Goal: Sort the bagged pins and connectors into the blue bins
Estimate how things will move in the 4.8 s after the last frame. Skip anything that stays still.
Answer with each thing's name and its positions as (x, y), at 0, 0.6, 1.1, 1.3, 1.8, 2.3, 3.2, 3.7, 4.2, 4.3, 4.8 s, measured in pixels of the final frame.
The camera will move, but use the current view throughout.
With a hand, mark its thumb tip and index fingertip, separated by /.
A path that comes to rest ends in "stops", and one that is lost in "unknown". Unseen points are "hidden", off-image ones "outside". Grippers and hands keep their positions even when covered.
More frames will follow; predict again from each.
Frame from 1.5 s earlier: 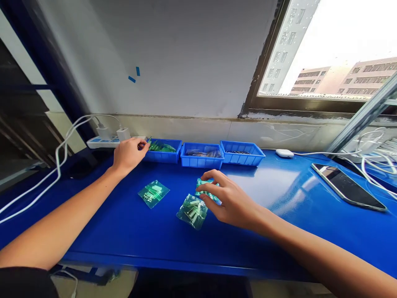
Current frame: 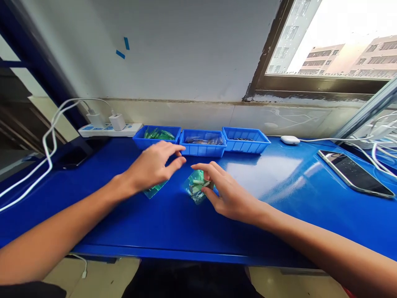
small green bag of connectors: (198, 188) (198, 169) (199, 170) (206, 162) (184, 149) (135, 123) hidden hidden hidden hidden hidden
left hand: (185, 160)/(186, 151) (193, 168)/(190, 168) (187, 176)/(195, 182) (184, 170)/(191, 171) (180, 150)/(179, 151) (136, 125)/(135, 125) (153, 131)/(148, 145) (154, 128)/(151, 144) (163, 137)/(156, 132) (163, 138)/(156, 135) (165, 140)/(155, 135)
right hand: (205, 187)/(192, 169) (205, 176)/(204, 158) (201, 169)/(197, 174) (207, 166)/(207, 163) (210, 174)/(198, 176) (200, 181)/(193, 181) (200, 181)/(194, 182) (199, 183)/(194, 185) (203, 177)/(199, 171) stops

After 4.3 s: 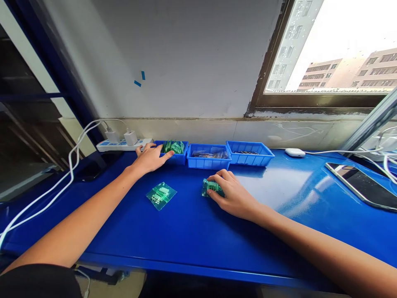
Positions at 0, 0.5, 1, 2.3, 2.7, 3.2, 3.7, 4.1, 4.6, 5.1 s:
small green bag of connectors: (213, 189) (211, 189) (211, 188) (156, 148) (154, 149) hidden hidden hidden hidden hidden
small green bag of connectors: (161, 195) (161, 195) (161, 195) (161, 195) (161, 195) (199, 209) (200, 194) stops
left hand: (172, 152)/(166, 148) (174, 153)/(165, 149) (171, 161)/(166, 149) (154, 156)/(154, 153) (148, 152)/(148, 151) (188, 182)/(187, 184) (198, 202)/(205, 180) (195, 193)/(198, 193) (192, 188)/(195, 193) (193, 186)/(194, 189)
right hand: (210, 191)/(206, 184) (208, 191)/(205, 184) (209, 192)/(203, 179) (158, 145)/(153, 149) (156, 148)/(150, 148) (203, 227)/(197, 215) (211, 197)/(208, 196) stops

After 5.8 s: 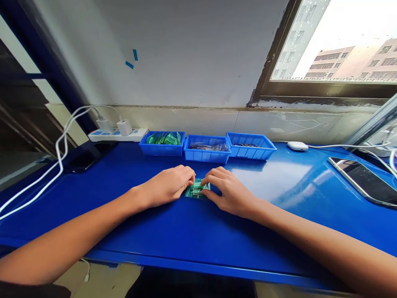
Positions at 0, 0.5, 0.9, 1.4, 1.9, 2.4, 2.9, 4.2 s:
left hand: (189, 182)/(192, 186) (193, 185)/(192, 187) (193, 186)/(192, 189) (195, 189)/(196, 191) (194, 188)/(195, 192) (195, 190)/(195, 193) (197, 198)/(195, 200) (196, 192)/(202, 182)
right hand: (203, 190)/(201, 189) (208, 182)/(207, 189) (210, 187)/(207, 191) (212, 184)/(210, 192) (212, 187)/(211, 193) (212, 186)/(209, 194) (211, 191)/(211, 198) (213, 186)/(206, 179)

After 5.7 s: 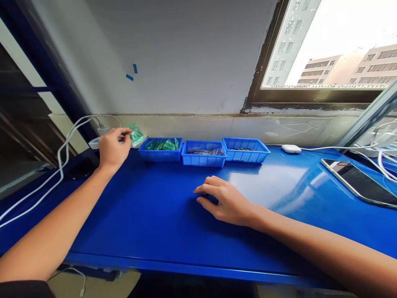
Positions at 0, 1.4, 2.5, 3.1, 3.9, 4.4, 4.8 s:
blue plastic bin for loose pins: (246, 151) (241, 150) (252, 154) (260, 156) (261, 156) (259, 149) (260, 149)
pile of metal pins: (243, 149) (243, 149) (253, 168) (265, 174) (274, 195) (283, 200) (275, 199)
left hand: (131, 135)/(133, 133) (156, 147)/(152, 140) (239, 173)/(233, 172) (258, 198)/(260, 172) (268, 198)/(265, 177) (319, 230)/(305, 194) (266, 203)/(264, 174)
right hand: (199, 199)/(194, 196) (243, 158)/(239, 152) (263, 144)/(268, 128) (278, 154)/(270, 141) (279, 147)/(278, 135) (268, 137)/(275, 142) (289, 236)/(286, 182)

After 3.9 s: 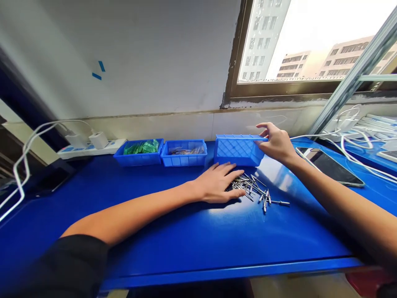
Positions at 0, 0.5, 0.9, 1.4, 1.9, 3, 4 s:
pile of metal pins: (251, 188) (259, 192) (250, 193) (219, 187) (214, 180) (212, 189) (213, 189)
left hand: (246, 191)/(244, 171) (290, 216)/(279, 183) (244, 197)/(242, 168) (220, 193)/(222, 183) (199, 163)/(202, 166) (196, 186)/(193, 189) (195, 187)/(197, 189)
right hand: (256, 140)/(254, 128) (246, 130)/(253, 135) (267, 225)/(262, 174) (212, 203)/(204, 171) (211, 196)/(203, 165) (209, 196)/(202, 185) (211, 196)/(202, 187)

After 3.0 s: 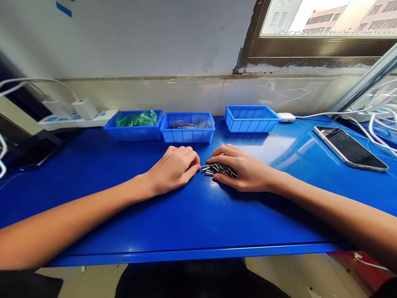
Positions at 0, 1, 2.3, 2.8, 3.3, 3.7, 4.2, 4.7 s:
pile of metal pins: (220, 170) (221, 170) (220, 169) (222, 170) (225, 168) (233, 168) (226, 165) (228, 160)
left hand: (200, 167)/(196, 169) (198, 168)/(201, 170) (196, 173)/(201, 173) (202, 171)/(194, 169) (200, 170)/(196, 167) (200, 170)/(195, 167) (200, 173)/(204, 168) (173, 141)/(176, 135)
right hand: (215, 178)/(206, 166) (217, 177)/(207, 167) (217, 179)/(207, 166) (217, 178)/(207, 169) (220, 174)/(216, 169) (235, 195)/(219, 147) (217, 178)/(208, 159) (219, 165)/(217, 165)

